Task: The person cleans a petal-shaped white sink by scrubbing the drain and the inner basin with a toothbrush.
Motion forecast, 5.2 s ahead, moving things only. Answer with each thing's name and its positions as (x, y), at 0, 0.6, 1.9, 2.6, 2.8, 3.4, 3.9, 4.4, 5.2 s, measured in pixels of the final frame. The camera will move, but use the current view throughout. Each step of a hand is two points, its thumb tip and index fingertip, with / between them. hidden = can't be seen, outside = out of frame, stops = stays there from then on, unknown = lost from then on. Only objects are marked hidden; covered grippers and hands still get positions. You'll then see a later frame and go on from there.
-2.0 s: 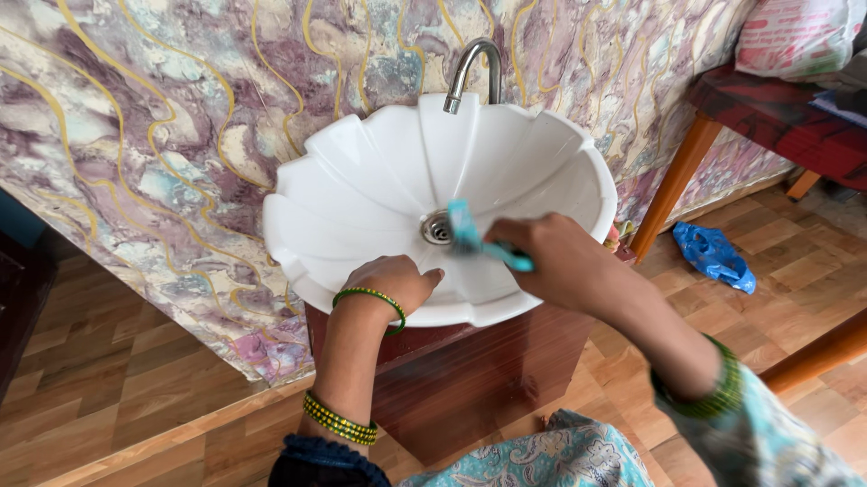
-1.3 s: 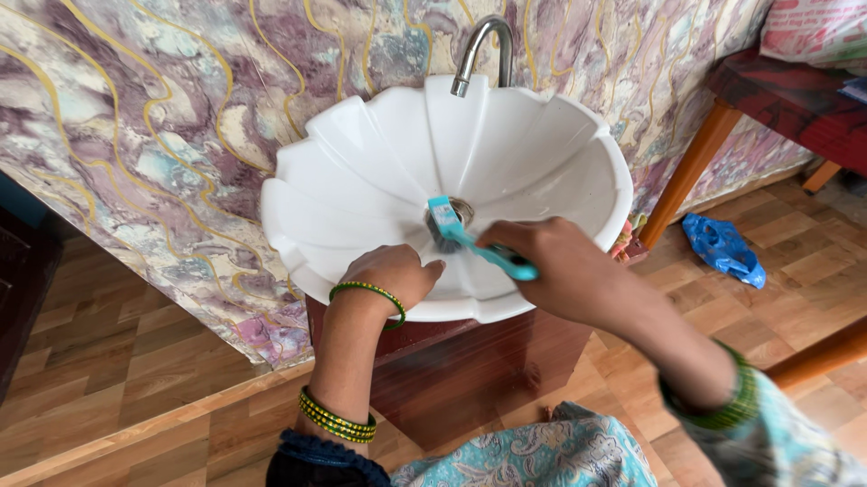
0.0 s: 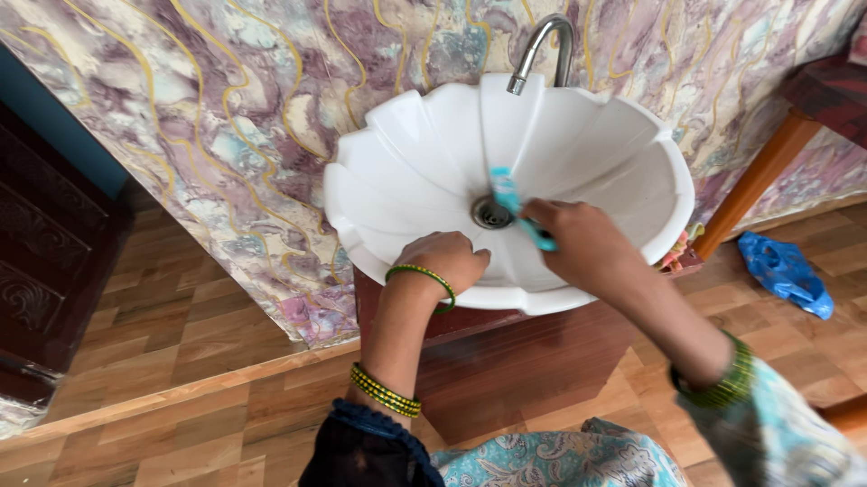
turquoise scrub brush: (519, 212) (536, 212) (529, 244) (503, 230) (539, 208) (552, 212) (542, 202) (515, 205) (561, 238)
right hand: (548, 242)/(518, 208) (563, 248)/(540, 214) (581, 264)/(551, 239) (544, 258)/(516, 234) (567, 244)/(540, 212) (575, 246)/(550, 211) (562, 241)/(533, 209) (543, 242)/(513, 214) (601, 276)/(567, 237)

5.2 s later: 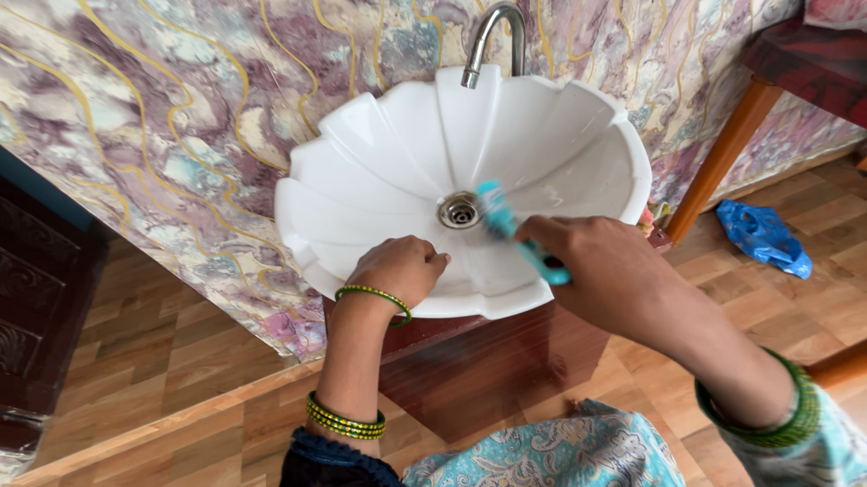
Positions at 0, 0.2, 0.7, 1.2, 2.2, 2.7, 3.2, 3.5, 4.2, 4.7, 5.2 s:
turquoise scrub brush: (515, 235) (462, 236) (469, 250) (493, 257) (512, 209) (505, 189) (475, 207) (492, 255) (451, 235) (484, 255) (512, 249)
right hand: (558, 270)/(521, 233) (503, 265)/(472, 237) (521, 286)/(479, 257) (553, 282)/(510, 248) (541, 247)/(514, 209) (526, 226)/(499, 191) (501, 235)/(477, 213) (547, 282)/(509, 256) (501, 256)/(466, 236) (545, 284)/(497, 252) (559, 283)/(522, 249)

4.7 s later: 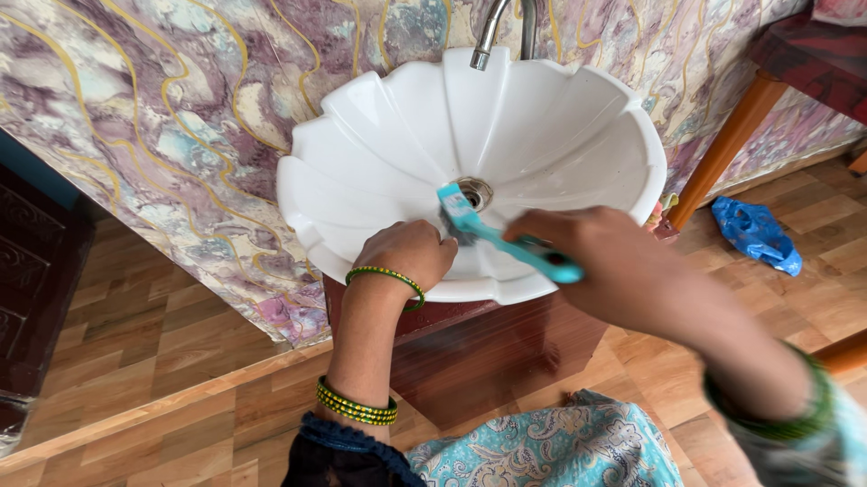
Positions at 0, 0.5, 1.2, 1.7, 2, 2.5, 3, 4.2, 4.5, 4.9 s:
turquoise scrub brush: (496, 239) (524, 234) (481, 251) (455, 218) (455, 222) (491, 218) (484, 230) (479, 202) (447, 227) (451, 210)
left hand: (451, 242)/(430, 265) (455, 242)/(433, 260) (452, 244)/(429, 262) (461, 250)/(456, 210) (471, 232)/(459, 217) (495, 244)/(501, 215) (490, 246)/(488, 224) (494, 220)/(490, 203) (461, 244)/(456, 228) (466, 228)/(459, 212)
right hand: (557, 270)/(509, 237) (570, 269)/(534, 234) (527, 298)/(490, 257) (471, 245)/(460, 214) (499, 260)/(505, 232) (514, 257)/(529, 273) (530, 254)/(543, 270) stops

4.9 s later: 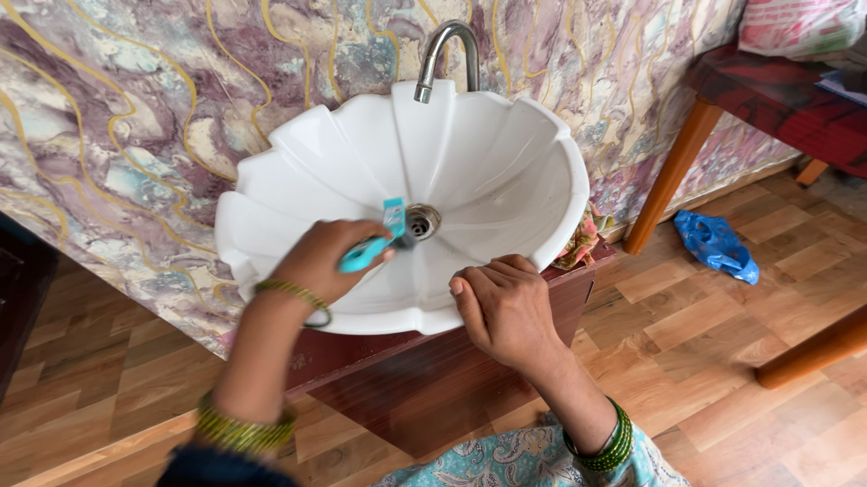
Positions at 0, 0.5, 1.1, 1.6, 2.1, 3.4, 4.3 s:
turquoise scrub brush: (381, 238) (388, 226) (389, 228) (407, 231) (409, 245) (391, 231) (403, 255)
left hand: (395, 256)/(390, 240) (407, 245)/(402, 229) (408, 244)/(403, 230) (422, 246)/(417, 227) (416, 264)/(417, 244) (406, 250)/(401, 232) (406, 274)/(411, 251)

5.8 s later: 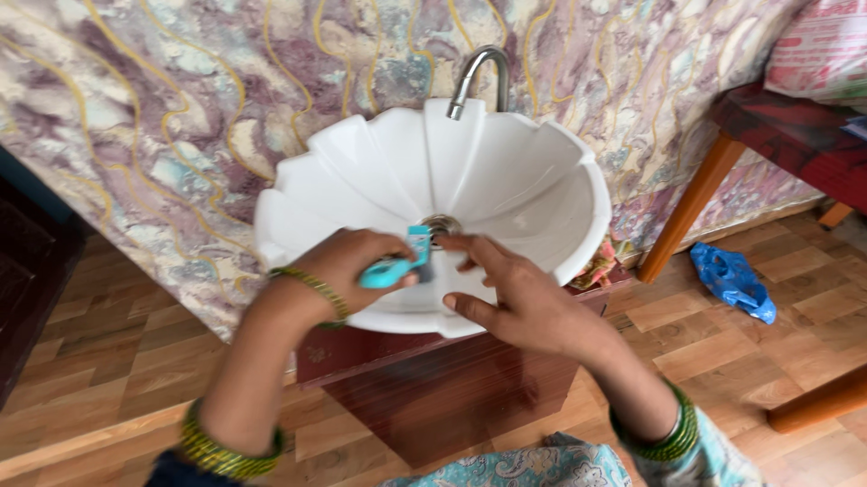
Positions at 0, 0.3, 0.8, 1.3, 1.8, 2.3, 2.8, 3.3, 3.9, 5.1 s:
turquoise scrub brush: (404, 262) (422, 247) (451, 217) (409, 215) (437, 225) (419, 245) (446, 249) (461, 256) (458, 240) (471, 229)
left hand: (411, 278)/(408, 258) (439, 283)/(434, 231) (392, 263)/(379, 236) (389, 265)/(370, 252) (384, 268)/(366, 251) (380, 271)/(366, 255) (388, 269)/(369, 253) (390, 278)/(377, 253) (417, 292)/(407, 270) (408, 295)/(400, 278)
right hand: (449, 301)/(444, 242) (449, 278)/(429, 247) (481, 240)/(489, 219) (448, 242)/(445, 215) (467, 251)/(472, 234) (463, 264)/(467, 253) (482, 278)/(491, 264) (500, 275)/(509, 268) (487, 261)/(496, 250) (496, 243)/(500, 247)

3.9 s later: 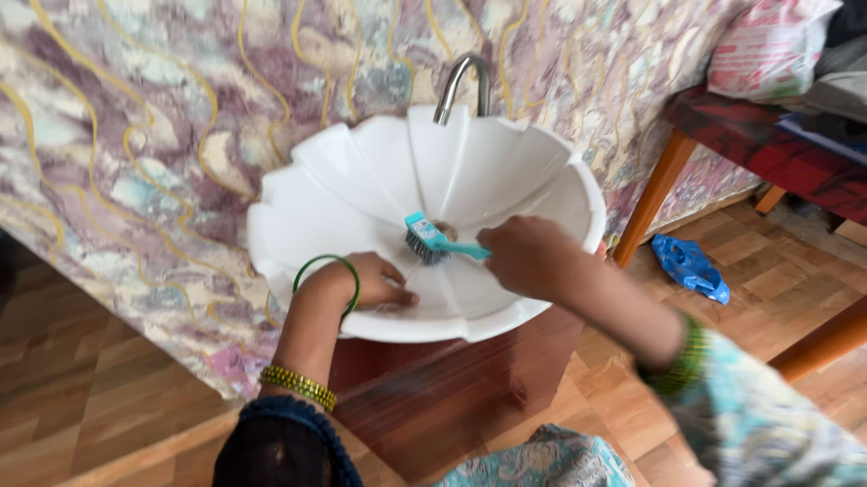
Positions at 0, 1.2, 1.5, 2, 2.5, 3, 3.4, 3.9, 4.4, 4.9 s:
turquoise scrub brush: (455, 248) (465, 237) (452, 271) (458, 268) (469, 258) (460, 261) (476, 246) (482, 241) (478, 236) (465, 234)
right hand: (487, 265)/(494, 254) (491, 247)/(494, 251) (491, 297)/(497, 286) (504, 293)/(509, 284) (511, 279)/(517, 277) (507, 280)/(513, 277) (506, 261)/(514, 257) (507, 260)/(517, 256) (501, 256)/(509, 249) (487, 247)/(494, 246)

